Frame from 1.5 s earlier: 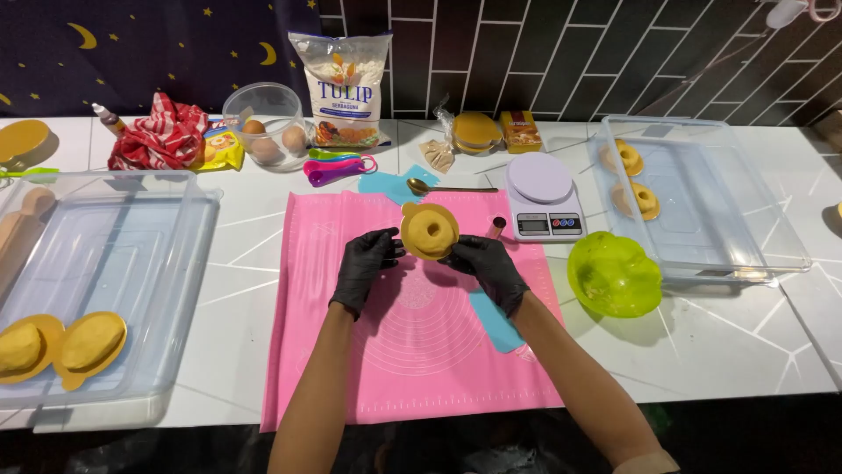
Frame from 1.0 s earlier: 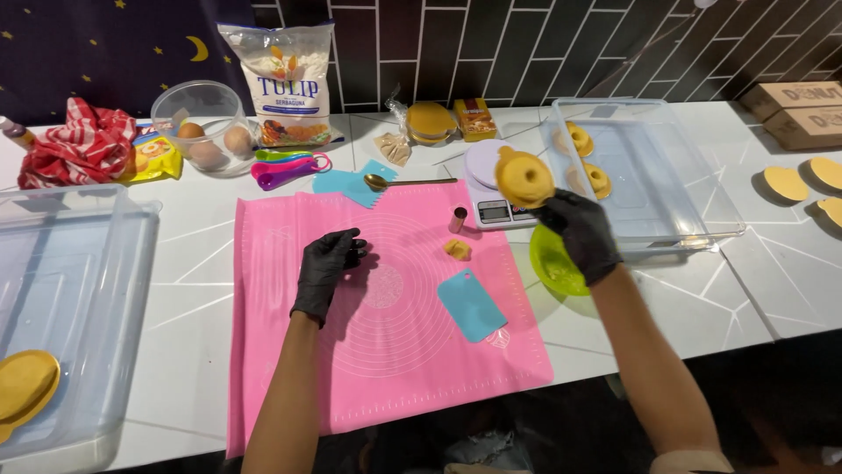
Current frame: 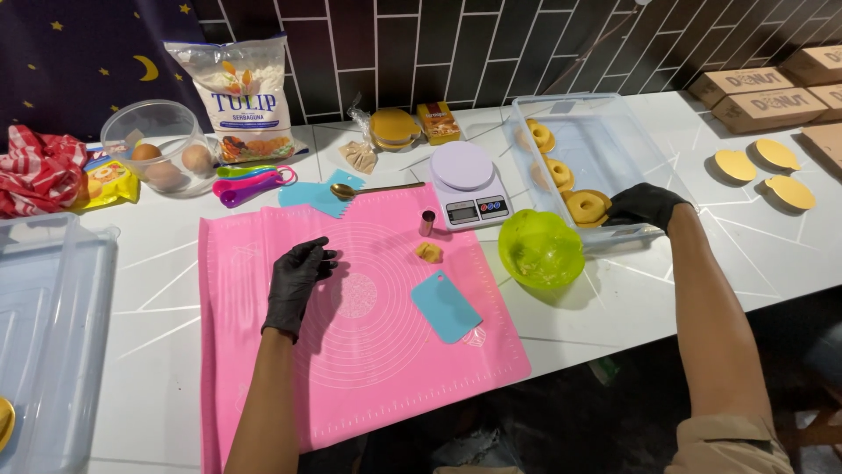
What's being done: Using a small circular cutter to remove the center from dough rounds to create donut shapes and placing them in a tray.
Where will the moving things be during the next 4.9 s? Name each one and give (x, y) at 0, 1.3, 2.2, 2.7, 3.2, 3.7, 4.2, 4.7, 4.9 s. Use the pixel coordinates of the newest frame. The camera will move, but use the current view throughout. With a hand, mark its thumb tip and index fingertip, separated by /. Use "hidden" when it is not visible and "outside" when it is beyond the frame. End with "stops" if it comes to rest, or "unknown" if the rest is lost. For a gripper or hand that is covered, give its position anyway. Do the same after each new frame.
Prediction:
dough ring on gold cake board: (587, 207) (577, 215) (575, 215) (575, 222) stops
round gold cake board: (5, 423) (5, 423) (5, 423) (5, 423) (5, 423) (5, 423) (5, 423) outside outside
left hand: (321, 247)/(324, 237) (321, 247)/(324, 237) (322, 247)/(325, 237) (322, 250)/(330, 241) (328, 258)/(325, 248) (231, 267)/(224, 255) outside outside (14, 411)/outside
right hand: (606, 217)/(606, 200) (602, 233)/(607, 224) (595, 220)/(602, 220) (602, 174)/(605, 187) (367, 305)/(360, 287) (357, 307)/(358, 302) stops

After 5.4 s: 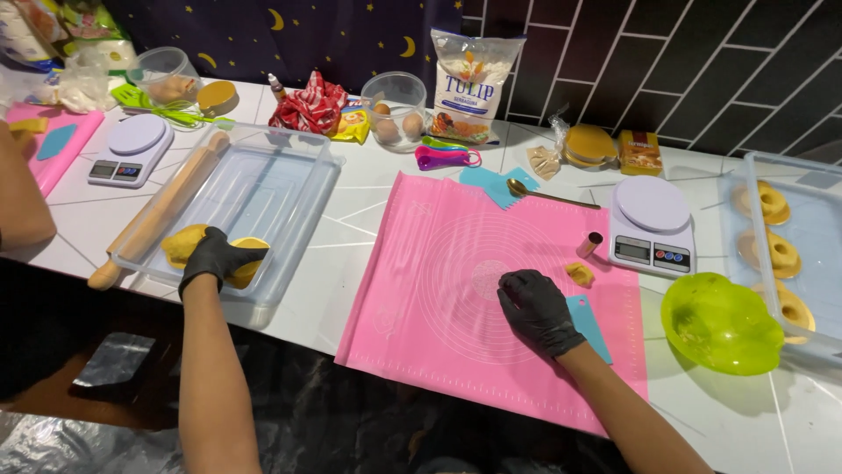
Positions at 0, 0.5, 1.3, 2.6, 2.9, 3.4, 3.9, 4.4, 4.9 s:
yellow dough ball: (246, 257) (246, 255) (447, 254) (495, 266) (497, 268) (521, 259) (520, 254) (527, 248) (544, 264)
round gold cake board: (246, 265) (246, 263) (445, 262) (493, 279) (496, 282) (514, 284) stops
left hand: (273, 261)/(217, 241) (252, 244)/(237, 243) (428, 250)/(429, 228) (501, 305)/(482, 249) (503, 306)/(485, 247) (515, 309)/(496, 256) (519, 262)/(515, 243) (526, 258)/(522, 248) (473, 211)/(474, 212)
right hand: (499, 293)/(504, 289) (500, 292)/(504, 290) (519, 271)/(517, 254) (485, 281)/(511, 260) (489, 277)/(504, 257) (518, 264)/(521, 247) (517, 260)/(520, 240) (533, 227)/(521, 217) (563, 231)/(543, 250)

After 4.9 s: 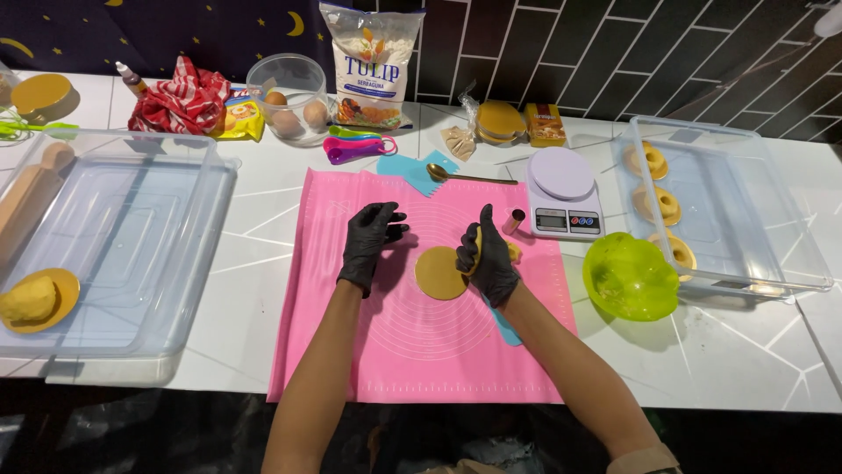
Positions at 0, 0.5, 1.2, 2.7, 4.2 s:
right hand: (488, 212)/(472, 234) (479, 209)/(451, 214) (481, 206)/(450, 231) (478, 220)/(471, 248) (482, 213)/(474, 245)

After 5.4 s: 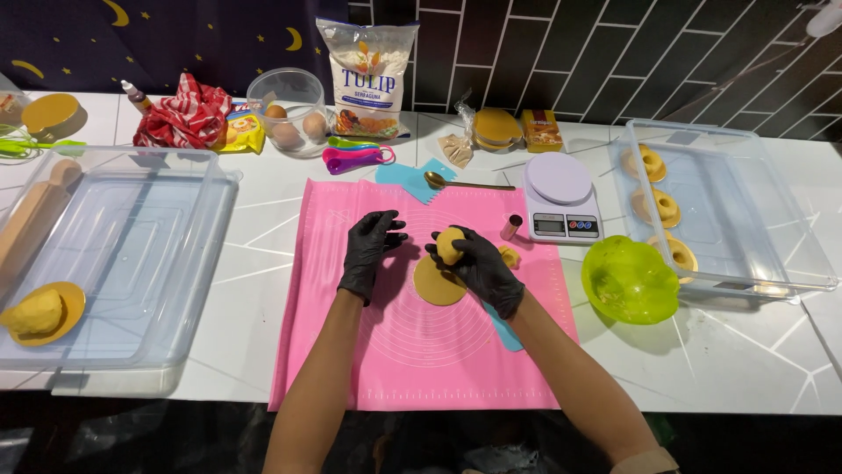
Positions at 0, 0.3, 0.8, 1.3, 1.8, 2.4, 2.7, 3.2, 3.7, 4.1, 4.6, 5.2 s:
yellow dough ball: (450, 245) (465, 248) (471, 262) (467, 261) (450, 249) (476, 271) (452, 247) (470, 264) (454, 246) (472, 269) (449, 245) (472, 264)
right hand: (451, 238)/(446, 227) (480, 218)/(452, 223) (474, 221)/(468, 250) (477, 221)/(460, 236) (451, 238)/(444, 232) (477, 222)/(474, 252) (455, 240)/(452, 224) (467, 224)/(460, 248) (463, 225)/(445, 226) (476, 224)/(472, 255) (449, 238)/(446, 224) (470, 226)/(465, 251)

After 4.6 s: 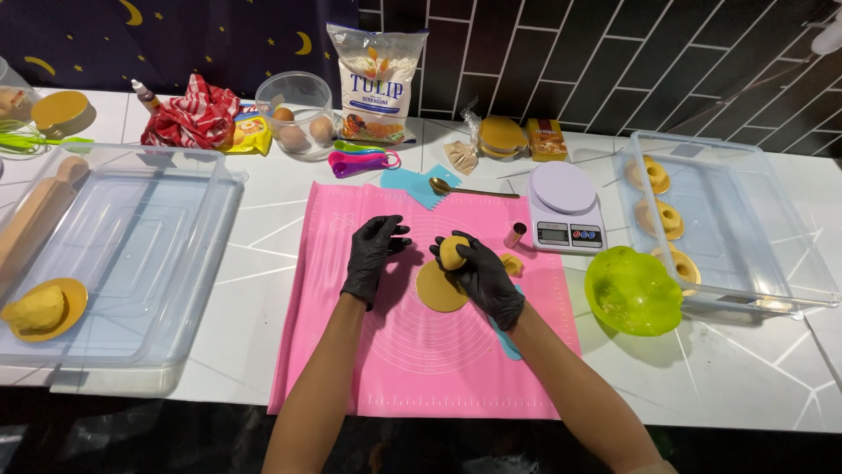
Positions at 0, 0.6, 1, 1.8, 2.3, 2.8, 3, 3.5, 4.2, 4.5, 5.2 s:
yellow dough ball: (453, 252) (475, 271) (451, 254) (455, 260) (474, 274) (458, 250) (466, 266) (456, 257) (469, 266) (468, 255) (452, 254)
right hand: (453, 244)/(451, 230) (474, 233)/(469, 257) (457, 237)/(443, 238) (461, 241)/(450, 241) (473, 232)/(469, 256) (468, 231)/(451, 229) (482, 228)/(459, 242) (461, 249)/(454, 235) (478, 227)/(459, 247) (477, 230)/(450, 236) (459, 246)/(448, 232)

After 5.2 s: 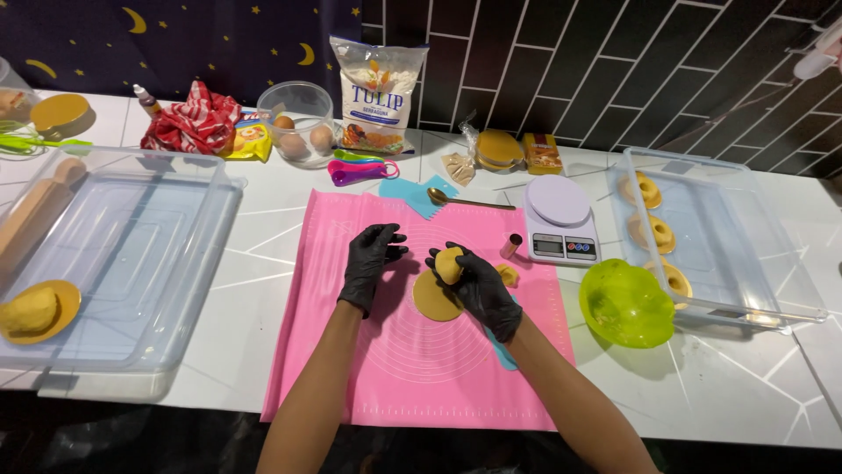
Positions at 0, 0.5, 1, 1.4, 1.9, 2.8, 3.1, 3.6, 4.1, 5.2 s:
yellow dough ball: (449, 265) (470, 283) (439, 267) (466, 285) (452, 268) (466, 274) (466, 263) (478, 285) (464, 272) (471, 281)
right hand: (456, 257)/(445, 243) (468, 243)/(459, 265) (442, 297)/(431, 262) (468, 242)/(460, 265) (460, 255)/(452, 242) (478, 242)/(454, 256) (478, 241)/(450, 247) (475, 244)/(469, 273) (486, 238)/(455, 245) (470, 244)/(461, 263)

